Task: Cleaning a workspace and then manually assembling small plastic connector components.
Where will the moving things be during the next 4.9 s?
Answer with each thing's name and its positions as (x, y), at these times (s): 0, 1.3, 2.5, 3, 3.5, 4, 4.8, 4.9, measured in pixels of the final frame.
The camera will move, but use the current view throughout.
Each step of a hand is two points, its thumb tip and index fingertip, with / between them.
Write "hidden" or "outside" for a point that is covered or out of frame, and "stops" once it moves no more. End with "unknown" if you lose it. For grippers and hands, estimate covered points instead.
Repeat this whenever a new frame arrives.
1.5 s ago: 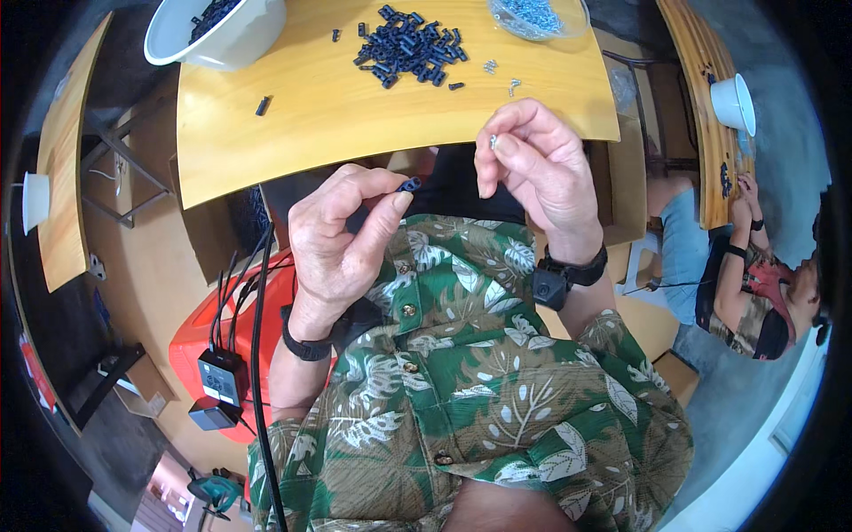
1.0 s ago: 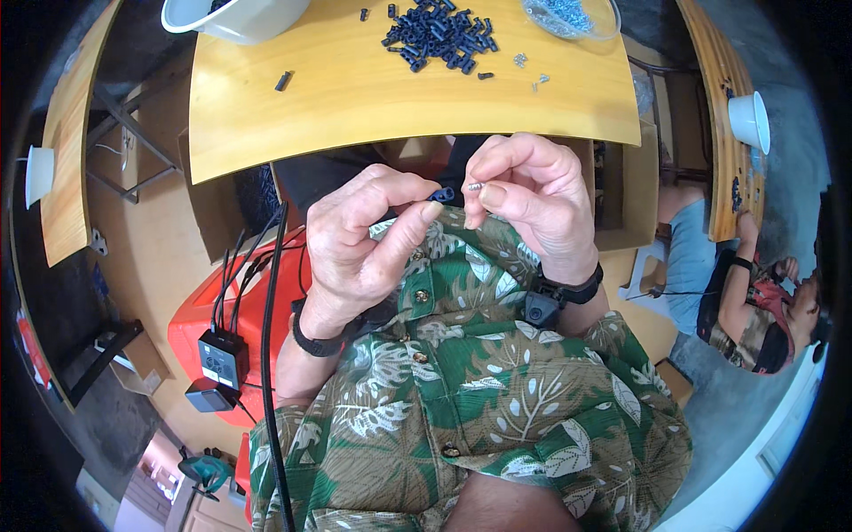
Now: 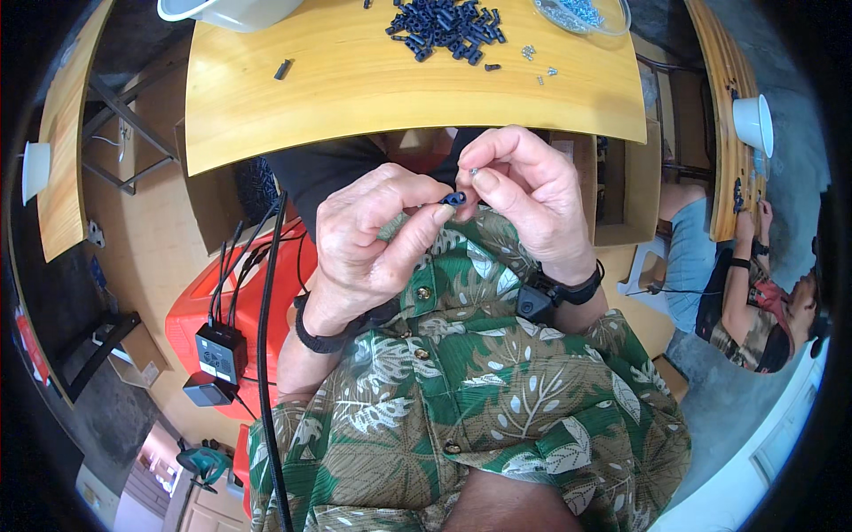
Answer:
dark blue connector housing: (453, 199) (450, 194) (459, 196) (442, 172) (429, 168) (440, 179) (446, 192) (447, 193)
small metal spring: (474, 173) (482, 186) (472, 196) hidden hidden hidden hidden hidden
small dark blue plunger: (493, 66) (493, 66) (493, 66) (493, 66) (485, 66) (478, 139) (468, 186) (467, 187)
left hand: (444, 212)/(441, 199) (442, 203)/(438, 193) (442, 207)/(446, 190) (434, 185)/(439, 171) (418, 178)/(418, 168) (430, 190)/(426, 175) (438, 202)/(432, 191) (438, 204)/(433, 193)
right hand: (481, 173)/(465, 163) (497, 183)/(490, 176) (479, 185)/(479, 170) (454, 169)/(449, 170) (497, 71)/(496, 67) (488, 137)/(470, 123) (481, 190)/(478, 173) (478, 193)/(477, 175)

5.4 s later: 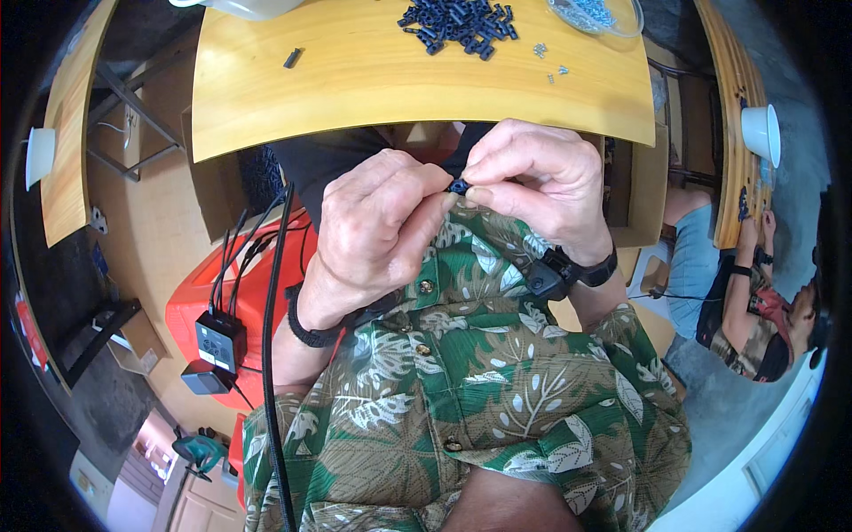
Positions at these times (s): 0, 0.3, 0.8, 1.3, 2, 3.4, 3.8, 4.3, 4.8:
dark blue connector housing: (457, 186) (462, 190) (462, 185) (459, 178) (464, 181) hidden (304, 74) hidden hidden
left hand: (446, 199)/(445, 185) (450, 201)/(449, 187) (447, 195)/(452, 174) (439, 190)/(442, 175) (443, 191)/(446, 172) (451, 186)/(463, 165) (309, 80)/(297, 77) (312, 60)/(313, 48) (195, 125)/(194, 115)
right hand: (471, 194)/(474, 184) (491, 184)/(481, 176) (493, 175)/(465, 178) (485, 178)/(477, 171) (499, 181)/(452, 170) (469, 184)/(430, 176) (478, 136)/(469, 132) (457, 98)/(456, 99) (449, 95)/(451, 98)

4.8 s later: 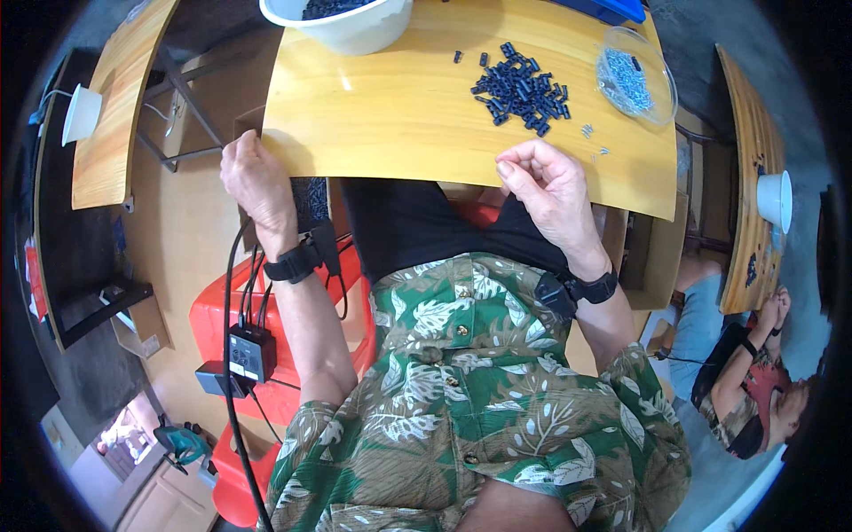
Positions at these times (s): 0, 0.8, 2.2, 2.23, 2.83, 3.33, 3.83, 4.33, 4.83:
pile of dark blue connector parts: (520, 90) (541, 87) (521, 108) stops
dark blue connector housing: hidden hidden (484, 46) (484, 47) (523, 144) (502, 197) (488, 192) (483, 197) (485, 200)
small metal spring: (592, 157) (592, 157) (592, 157) (592, 157) (592, 157) (592, 157) (592, 157) (592, 157) (578, 181)
left hand: (255, 141)/(256, 131) (408, 108)/(397, 84) (469, 122)/(456, 93) (470, 122)/(457, 94) (471, 175)/(477, 149) (492, 211)/(500, 187) (480, 200)/(483, 178) (477, 206)/(475, 192) (479, 210)/(477, 197)
right hand: (502, 166)/(502, 168) (459, 76)/(459, 45) (497, 47)/(493, 48) (497, 48)/(494, 49) (530, 152)/(521, 139) (511, 207)/(502, 200) (499, 198)/(493, 189) (512, 201)/(514, 189) (588, 158)/(592, 159)

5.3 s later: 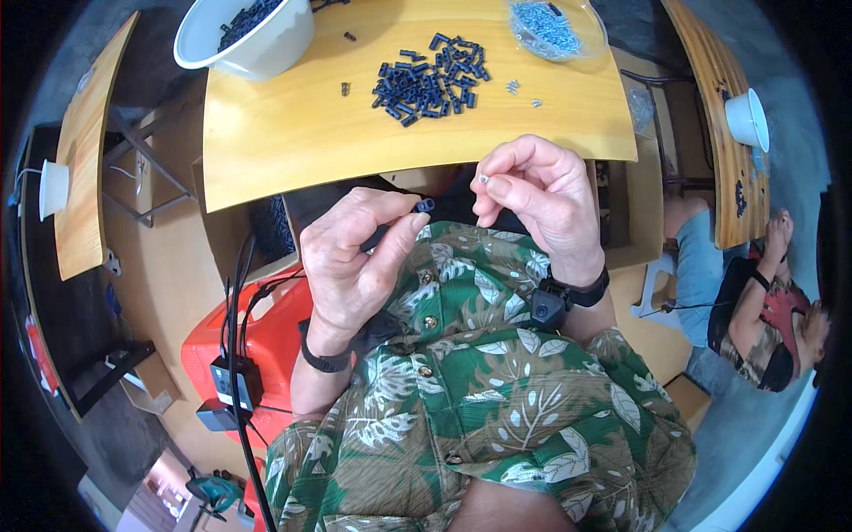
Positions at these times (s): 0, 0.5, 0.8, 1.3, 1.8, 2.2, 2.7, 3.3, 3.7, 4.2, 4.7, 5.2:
dark blue connector housing: (425, 206) (429, 218) (433, 220) (439, 229) (423, 224) (380, 201) (375, 199) (421, 222) (431, 227) stops
small metal spring: (483, 180) (440, 216) (438, 219) (442, 229) hidden hidden hidden hidden hidden hidden hidden hidden
small dark blue plunger: (345, 89) (345, 89) (345, 89) (345, 89) (345, 89) (345, 89) (343, 90) (450, 199) (452, 221) (451, 220) (450, 220) (442, 222)
left hand: (416, 217)/(409, 206) (423, 232)/(414, 220) (421, 233)/(417, 217) (425, 240)/(420, 223) (419, 235)/(412, 219) (376, 210)/(368, 202) (370, 208)/(363, 201) (418, 233)/(406, 222) (427, 239)/(415, 226) (424, 239)/(416, 227) (426, 235)/(420, 221) (418, 233)/(418, 220)
right hand: (495, 180)/(490, 173) (458, 214)/(457, 182) (452, 214)/(452, 187) (457, 225)/(447, 192) (427, 218)/(419, 195) (391, 115)/(391, 111) (359, 80)/(347, 80) (461, 202)/(447, 192) (469, 215)/(456, 210) (468, 204)/(458, 209) unknown

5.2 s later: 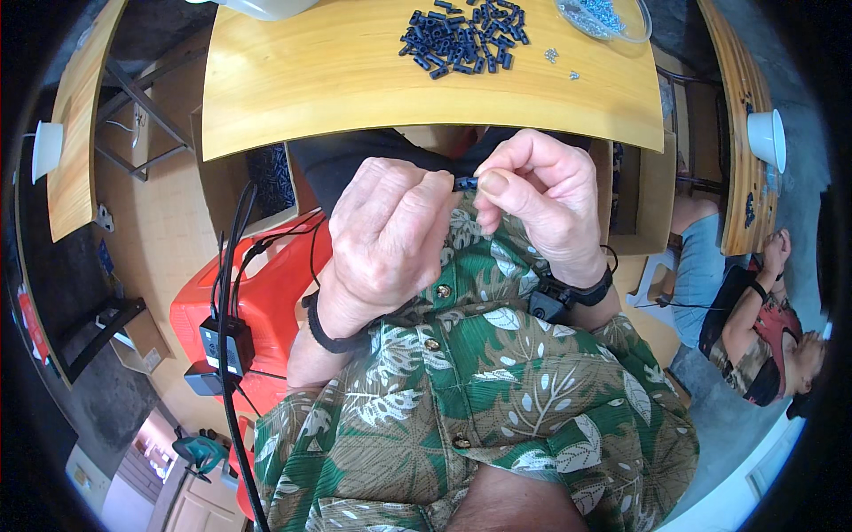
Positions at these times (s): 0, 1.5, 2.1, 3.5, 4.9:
dark blue connector housing: (462, 184) (460, 179) hidden (312, 58) (303, 53)
dark blue connector housing: hidden hidden hidden (438, 79) (457, 178)
left hand: (442, 193)/(448, 178) (451, 195)/(452, 168) (446, 203)/(454, 179) (320, 68)/(309, 52) (453, 189)/(451, 166)
right hand: (488, 175)/(485, 180) (471, 182)/(452, 177) (467, 207)/(393, 167) (449, 84)/(451, 75) (477, 192)/(480, 151)

